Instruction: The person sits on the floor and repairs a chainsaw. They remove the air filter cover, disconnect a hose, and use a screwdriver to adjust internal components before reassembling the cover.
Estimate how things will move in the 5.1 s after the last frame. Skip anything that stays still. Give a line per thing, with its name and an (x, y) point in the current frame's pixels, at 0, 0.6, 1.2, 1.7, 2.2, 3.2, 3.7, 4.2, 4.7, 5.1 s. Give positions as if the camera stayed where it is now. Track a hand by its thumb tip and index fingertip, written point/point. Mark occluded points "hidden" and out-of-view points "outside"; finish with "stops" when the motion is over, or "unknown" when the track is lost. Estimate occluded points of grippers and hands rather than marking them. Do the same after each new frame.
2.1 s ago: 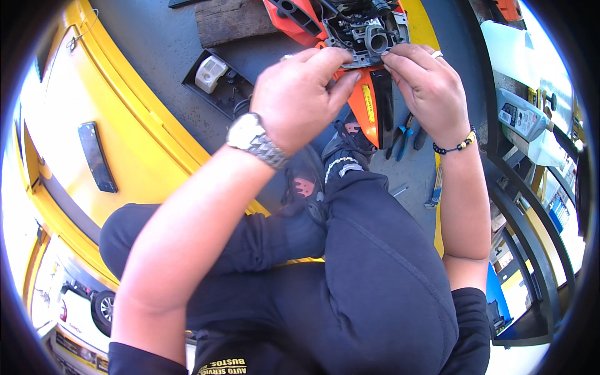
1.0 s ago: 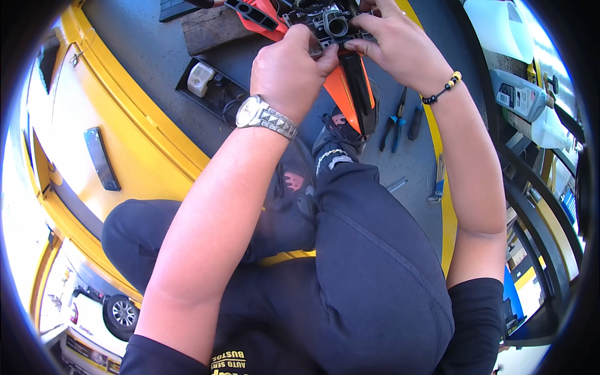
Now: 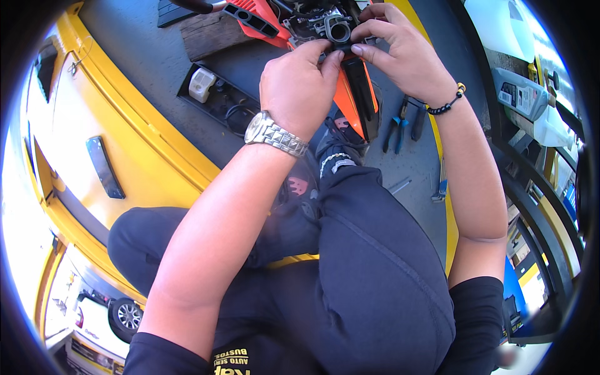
orange chainsaw: (328, 19) (327, 18) (321, 14) (320, 13) (327, 9) (321, 7) (321, 6) (333, 12) stops
screwdriver with blue and black handle: (421, 110) (421, 110) (421, 110) (423, 109) (437, 133) (441, 142) (422, 141) (422, 136) (411, 114) (438, 140)
left hand: (340, 57)/(327, 46) (336, 51)/(323, 46) (330, 53)/(331, 44) (328, 48)/(313, 38) (312, 34)/(341, 35) (308, 40)/(334, 37) (310, 42)/(332, 37) (326, 43)/(343, 25) (320, 49)/(337, 32) (326, 50)/(341, 44)
right hand: (361, 51)/(357, 38) (359, 50)/(355, 31) (392, 208)/(395, 210) (409, 132)/(419, 129) (407, 166)/(403, 146) (412, 171)/(404, 142) (400, 178)/(380, 132) (402, 152)/(375, 131) (390, 130)/(367, 121) (416, 154)/(390, 130)

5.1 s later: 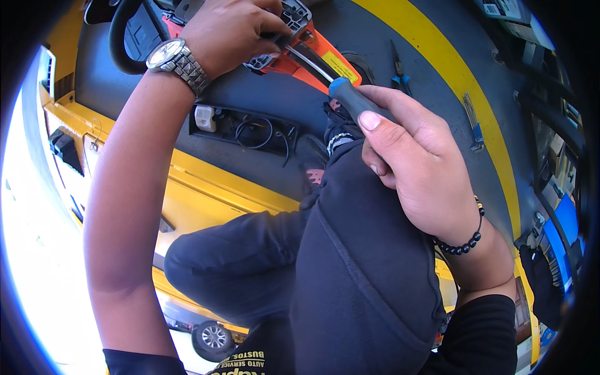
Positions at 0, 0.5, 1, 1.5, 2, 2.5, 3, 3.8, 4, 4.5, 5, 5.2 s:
screwdriver with blue and black handle: (339, 88) (342, 82) (338, 84) (343, 82) (358, 89) (352, 86) (346, 88) (354, 87) (360, 87) (353, 85) (357, 79) (361, 72)
left hand: (273, 50)/(285, 36) (272, 51)/(285, 35) (271, 51)/(284, 34) (272, 54)/(284, 38) (268, 54)/(281, 36) (268, 54)/(281, 36) (261, 51)/(277, 38) (266, 48)/(271, 35) (270, 48)/(273, 37) (267, 46)/(268, 37) (267, 50)/(270, 37) (262, 55)/(270, 42)
right hand: (368, 110)/(351, 96) (366, 103)/(351, 90) (358, 108)/(343, 108) (366, 109)/(366, 103) (372, 128)/(368, 97) (366, 121)/(362, 89) (362, 123)/(359, 94) (367, 119)/(364, 87) (373, 123)/(369, 89) (369, 119)/(365, 84) (371, 111)/(365, 88) (381, 101)/(367, 76)

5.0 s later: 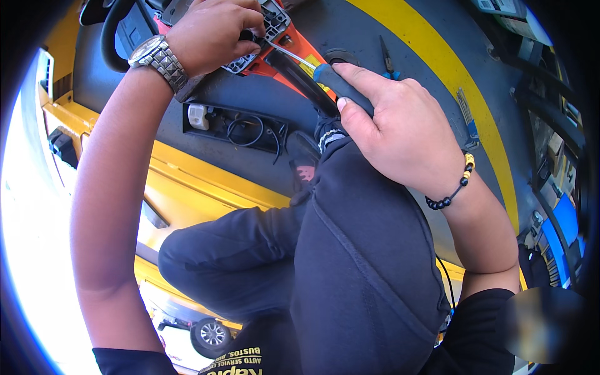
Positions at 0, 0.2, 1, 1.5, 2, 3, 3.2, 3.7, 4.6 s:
orange chainsaw: (240, 17) (240, 18) (255, 27) (246, 13) (230, 22) (253, 48) (253, 49) (232, 37) (239, 32)
screwdriver with blue and black handle: (322, 73) (326, 68) (309, 98) (391, 71) (366, 70) hidden hidden hidden hidden
left hand: (253, 50)/(256, 37) (248, 55)/(257, 41) (254, 43)/(267, 28) (255, 47)/(263, 31) (245, 46)/(248, 33) (253, 59)/(261, 31) (253, 61)/(265, 24) (247, 73)/(229, 64) (253, 62)/(243, 57)
right hand: (352, 106)/(348, 83) (361, 95)/(350, 71) (344, 124)/(333, 97) (400, 89)/(405, 75) (369, 76)/(378, 61) (269, 52)/(266, 41) (266, 56)/(260, 41) (266, 50)/(265, 38) (266, 48)/(270, 38)

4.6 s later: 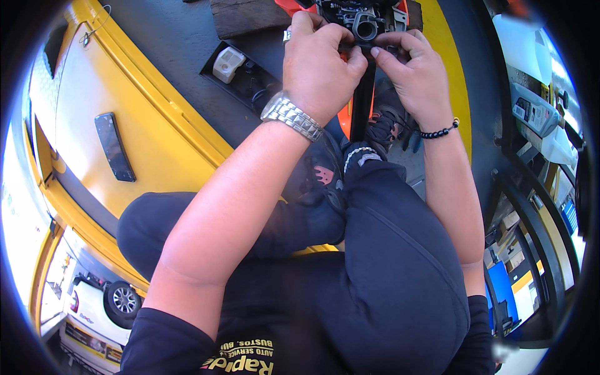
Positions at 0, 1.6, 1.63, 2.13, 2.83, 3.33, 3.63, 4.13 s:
orange chainsaw: (362, 17) (363, 32) (363, 33) (359, 35) (361, 49) (354, 47) (367, 53) (353, 53)
screwdriver with blue and black handle: hidden hidden hidden hidden (410, 110) (432, 125) (424, 131) (412, 120)
left hand: (356, 52)/(346, 39) (354, 52)/(343, 45) (354, 52)/(343, 45) (346, 40)/(336, 37) (344, 37)/(362, 40) (342, 34)/(361, 39) (365, 43)/(383, 50) (357, 38)/(378, 47)
right hand: (376, 50)/(379, 42) (378, 54)/(382, 43) (379, 54)/(383, 44) (375, 44)/(381, 42) (403, 126)/(416, 116) (436, 152)/(438, 130) (427, 153)/(431, 138) (415, 147)/(420, 126)

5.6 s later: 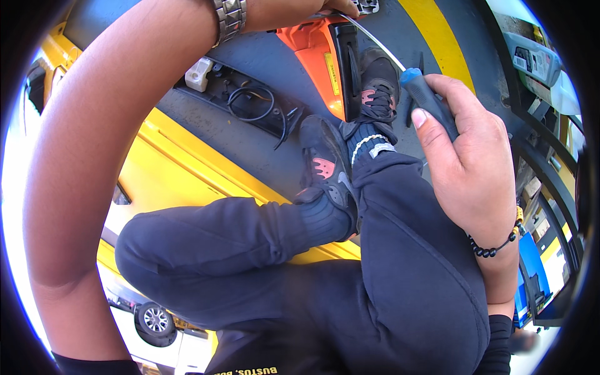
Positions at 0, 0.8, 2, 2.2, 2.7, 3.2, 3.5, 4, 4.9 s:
orange chainsaw: (326, 17) (325, 19) (325, 21) (326, 19) (326, 20) (336, 2) outside outside outside
screwdriver with blue and black handle: (411, 79) (410, 78) (414, 73) (414, 76) (412, 78) (462, 94) (419, 51) (422, 27) (411, 22)
left hand: (324, 8)/(342, 9) (330, 13)/(346, 12) (333, 10)/(347, 11) (336, 10)/(350, 13) (334, 13)/(345, 14) (315, 20)/(346, 6) (328, 23)/(317, 6) (359, 31)/(334, 11) (353, 24)/(333, 13)
right hand: (425, 111)/(426, 86) (425, 110)/(427, 83) (430, 105)/(430, 76) (429, 110)/(430, 79) (429, 110)/(431, 81) (467, 116)/(459, 97) (386, 41)/(389, 24) (380, 27)/(379, 14) (375, 22)/(378, 14)

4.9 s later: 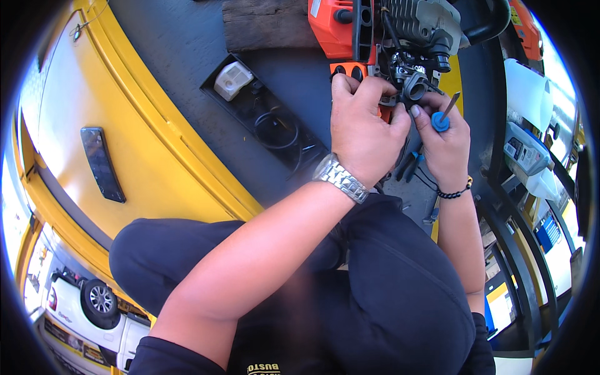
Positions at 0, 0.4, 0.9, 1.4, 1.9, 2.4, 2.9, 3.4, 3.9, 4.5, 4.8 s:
orange chainsaw: (403, 64) (401, 60) (404, 61) (403, 63) (403, 63) (403, 63) (403, 63) (402, 64) (385, 55) stops
screwdriver with blue and black handle: (441, 121) (438, 107) (439, 122) (452, 162) (461, 157) (441, 132) (432, 124) (430, 108) (409, 104) (410, 106) (406, 109)
small black rubber grommet: (409, 102) (406, 102) (406, 106) (437, 153) (422, 145) (406, 116) (405, 106) (401, 102) (380, 92) stops
left hand: (398, 108)/(388, 91) (396, 108)/(383, 85) (394, 115)/(393, 96) (423, 161)/(431, 145) (414, 149)/(417, 133) (391, 128)/(398, 111) (396, 116)/(395, 97) (395, 111)/(388, 99) (369, 103)/(366, 86) stops
right hand: (414, 109)/(418, 101) (413, 109)/(419, 103) (411, 118)/(417, 108) (425, 157)/(424, 136) (429, 152)/(427, 128) (412, 123)/(410, 115) (408, 113)/(411, 106) (410, 110)/(411, 105) (389, 102)/(394, 90) (390, 104)/(393, 93) (391, 106)/(395, 94)

